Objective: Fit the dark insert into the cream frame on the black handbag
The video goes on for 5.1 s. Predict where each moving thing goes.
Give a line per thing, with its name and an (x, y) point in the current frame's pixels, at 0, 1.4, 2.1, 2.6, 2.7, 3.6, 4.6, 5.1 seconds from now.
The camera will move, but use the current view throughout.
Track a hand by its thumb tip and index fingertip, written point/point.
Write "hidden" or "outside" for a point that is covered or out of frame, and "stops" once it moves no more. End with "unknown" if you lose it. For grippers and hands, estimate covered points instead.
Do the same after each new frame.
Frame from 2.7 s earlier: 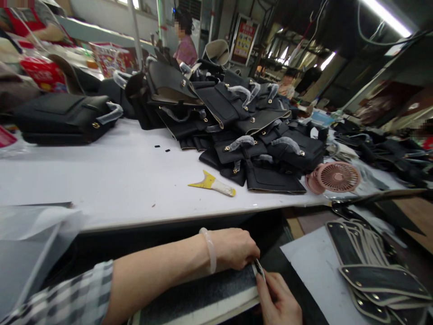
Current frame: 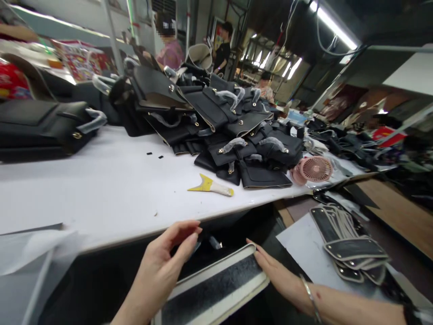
black handbag with cream-framed base: (213, 282) (225, 293) (220, 292) (219, 291) (220, 290) (220, 282) (203, 271) (199, 274)
left hand: (199, 238)/(200, 229) (144, 320)/(170, 286) (146, 322)/(166, 288) (152, 321)/(167, 288) (153, 319)/(166, 287) (159, 316)/(167, 283) (152, 297)/(167, 291) (156, 284)/(175, 287)
right hand: (257, 252)/(248, 241) outside outside outside outside (176, 322)/(158, 314) unknown

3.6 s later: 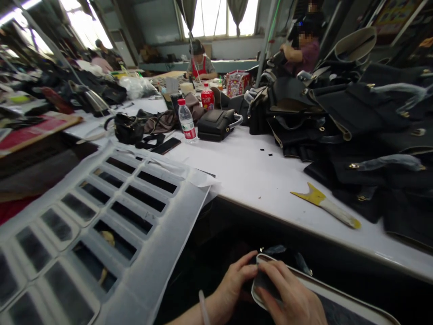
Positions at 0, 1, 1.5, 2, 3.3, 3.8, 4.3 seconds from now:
black handbag with cream-framed base: (321, 298) (293, 273) (286, 271) (288, 276) (310, 301) (298, 298) (312, 295)
left hand: (257, 266)/(259, 252) (246, 252)/(253, 259) (248, 246)/(259, 262) unknown

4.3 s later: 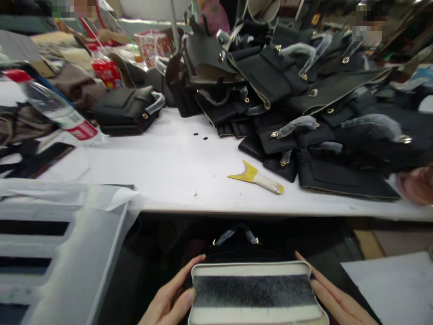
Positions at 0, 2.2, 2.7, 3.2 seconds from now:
black handbag with cream-framed base: (250, 283) hidden hidden (252, 271)

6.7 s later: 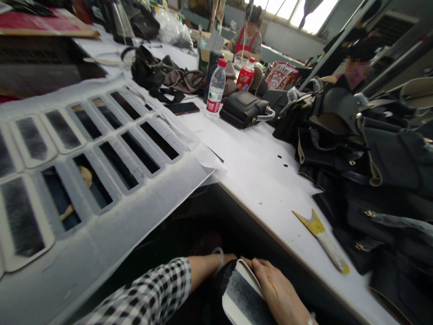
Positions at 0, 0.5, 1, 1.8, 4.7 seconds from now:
black handbag with cream-framed base: (245, 293) (241, 291) (240, 291) (274, 322) outside
right hand: (252, 258)/(239, 266) (247, 260)/(231, 255) (250, 270)/(237, 251) (301, 324)/(283, 302) unknown

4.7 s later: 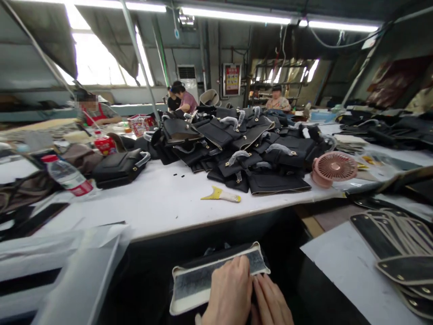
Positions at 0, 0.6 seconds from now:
left hand: (244, 274)/(249, 276) (224, 289)/(229, 295)

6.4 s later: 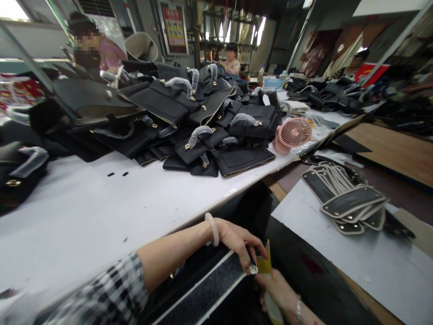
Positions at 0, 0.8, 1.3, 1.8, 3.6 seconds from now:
black handbag with cream-framed base: (200, 291) (210, 283) (220, 276) (211, 278) (217, 277)
yellow scraper tool with taped handle: (268, 282) (267, 292) (254, 289) (241, 285) (261, 253)
left hand: (247, 283)/(269, 266) (255, 279)/(267, 250) (247, 271)/(270, 244) (254, 259)/(267, 234) (234, 242)/(240, 244)
right hand: (256, 269)/(257, 264) (256, 271)/(260, 291) unknown

